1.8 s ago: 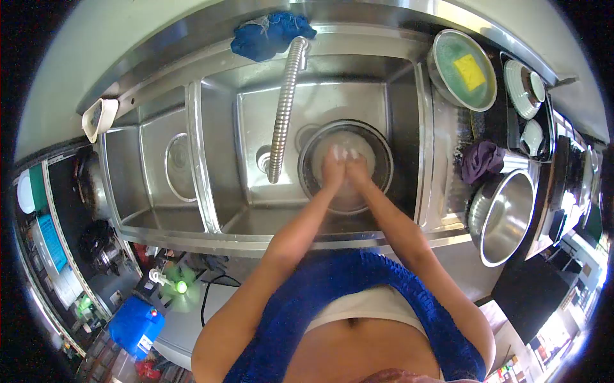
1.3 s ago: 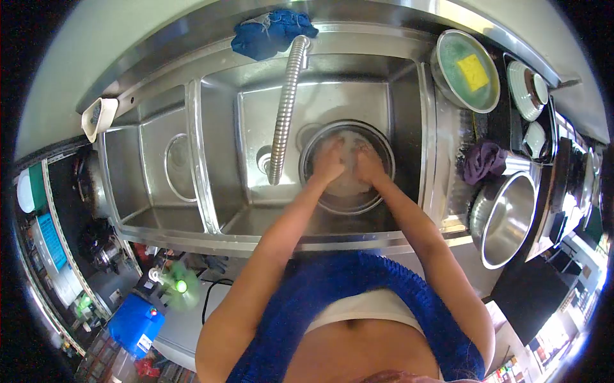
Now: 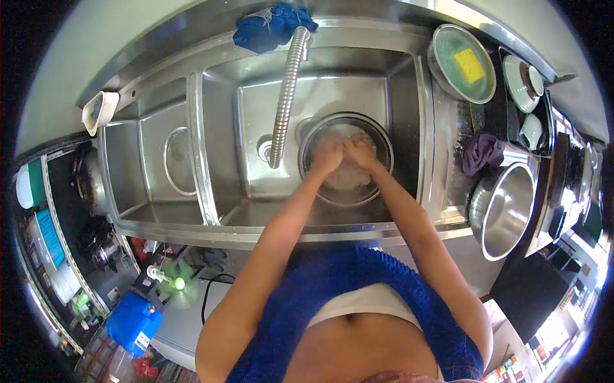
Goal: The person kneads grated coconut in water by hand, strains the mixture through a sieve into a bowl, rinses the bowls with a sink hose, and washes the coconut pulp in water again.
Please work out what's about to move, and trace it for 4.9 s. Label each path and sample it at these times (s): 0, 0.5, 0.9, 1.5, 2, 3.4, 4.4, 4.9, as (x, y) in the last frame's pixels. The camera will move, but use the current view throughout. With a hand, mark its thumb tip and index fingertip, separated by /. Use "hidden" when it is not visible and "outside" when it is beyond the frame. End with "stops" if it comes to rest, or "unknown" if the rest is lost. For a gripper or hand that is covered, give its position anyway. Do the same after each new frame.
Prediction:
left hand: (337, 144)/(336, 140) (344, 145)/(336, 144) (342, 145)/(336, 138) (339, 160)/(338, 155) (339, 138)/(336, 139) (345, 145)/(339, 136) (335, 149)/(333, 149) (325, 140)/(326, 137)
right hand: (342, 144)/(345, 141) (340, 147)/(342, 146) (344, 147)/(351, 149) (349, 154)/(353, 146) (343, 148)/(347, 135) (348, 147)/(352, 139) (343, 149)/(342, 145) (328, 147)/(329, 142)

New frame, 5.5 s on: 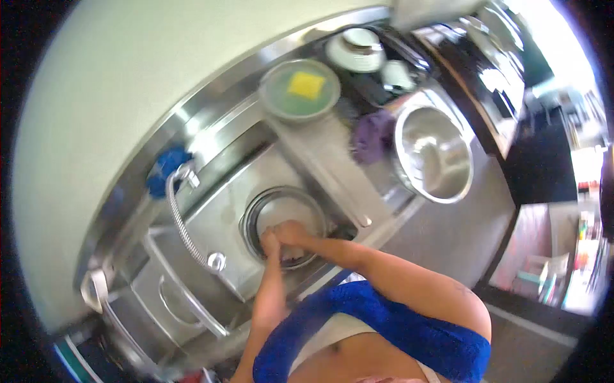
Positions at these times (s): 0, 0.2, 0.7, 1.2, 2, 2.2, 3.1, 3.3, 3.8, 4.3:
left hand: (275, 226)/(273, 228) (285, 225)/(279, 219) (313, 245)/(312, 231) (308, 242)/(306, 230) (307, 233)/(304, 223) (300, 230)/(296, 221) (286, 226)/(271, 209) (284, 224)/(267, 211) (276, 218)/(278, 216) (277, 218)/(273, 218)
right hand: (277, 233)/(279, 230) (288, 232)/(289, 223) (305, 230)/(305, 217) (306, 227)/(309, 212) (304, 226)/(312, 212) (301, 224)/(306, 208) (300, 226)/(299, 214) (298, 228)/(298, 216) (279, 228)/(280, 219) (272, 225)/(274, 219)

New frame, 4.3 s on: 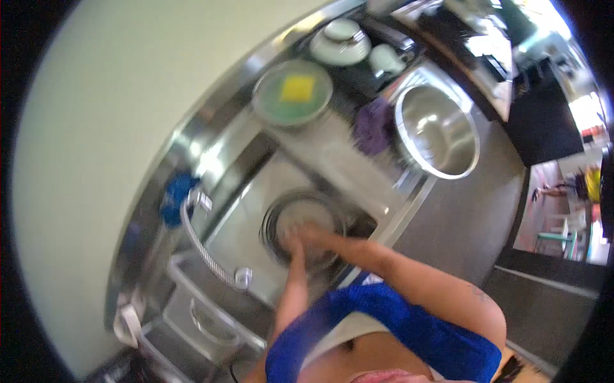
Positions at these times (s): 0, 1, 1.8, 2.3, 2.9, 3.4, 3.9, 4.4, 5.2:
left hand: (295, 224)/(291, 224) (295, 226)/(297, 230) (295, 229)/(294, 232) (286, 223)/(287, 220) (281, 225)/(286, 227) (297, 217)/(293, 210) (291, 221)/(292, 218) (285, 225)/(284, 224) (293, 229)/(287, 225)
right hand: (291, 231)/(291, 225) (296, 227)/(297, 225) (297, 228)/(301, 222) (292, 218)/(295, 213) (287, 228)/(291, 227) (303, 226)/(306, 215) (294, 224)/(295, 220) (287, 232)/(295, 225) (303, 221)/(305, 214)

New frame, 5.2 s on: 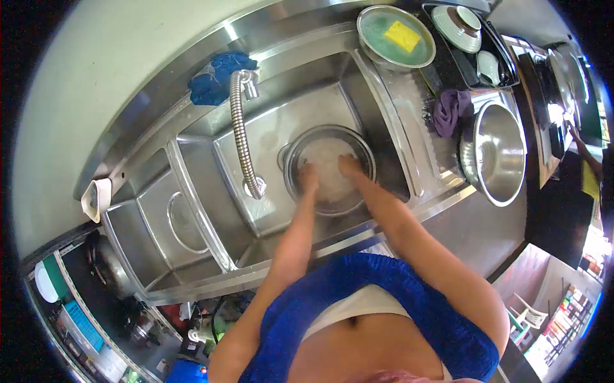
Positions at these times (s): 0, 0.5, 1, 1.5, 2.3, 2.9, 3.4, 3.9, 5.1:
left hand: (316, 164)/(311, 157) (321, 158)/(314, 154) (322, 161)/(321, 160) (320, 160)/(314, 150) (314, 153)/(315, 156) (329, 156)/(325, 144) (326, 157)/(329, 156) (315, 152)/(315, 155) (323, 158)/(320, 157)
right hand: (334, 161)/(338, 155) (322, 159)/(320, 162) (326, 169)/(328, 165) (323, 155)/(325, 148) (322, 159)/(323, 159) (331, 160)/(331, 150) (323, 165)/(322, 158) stops

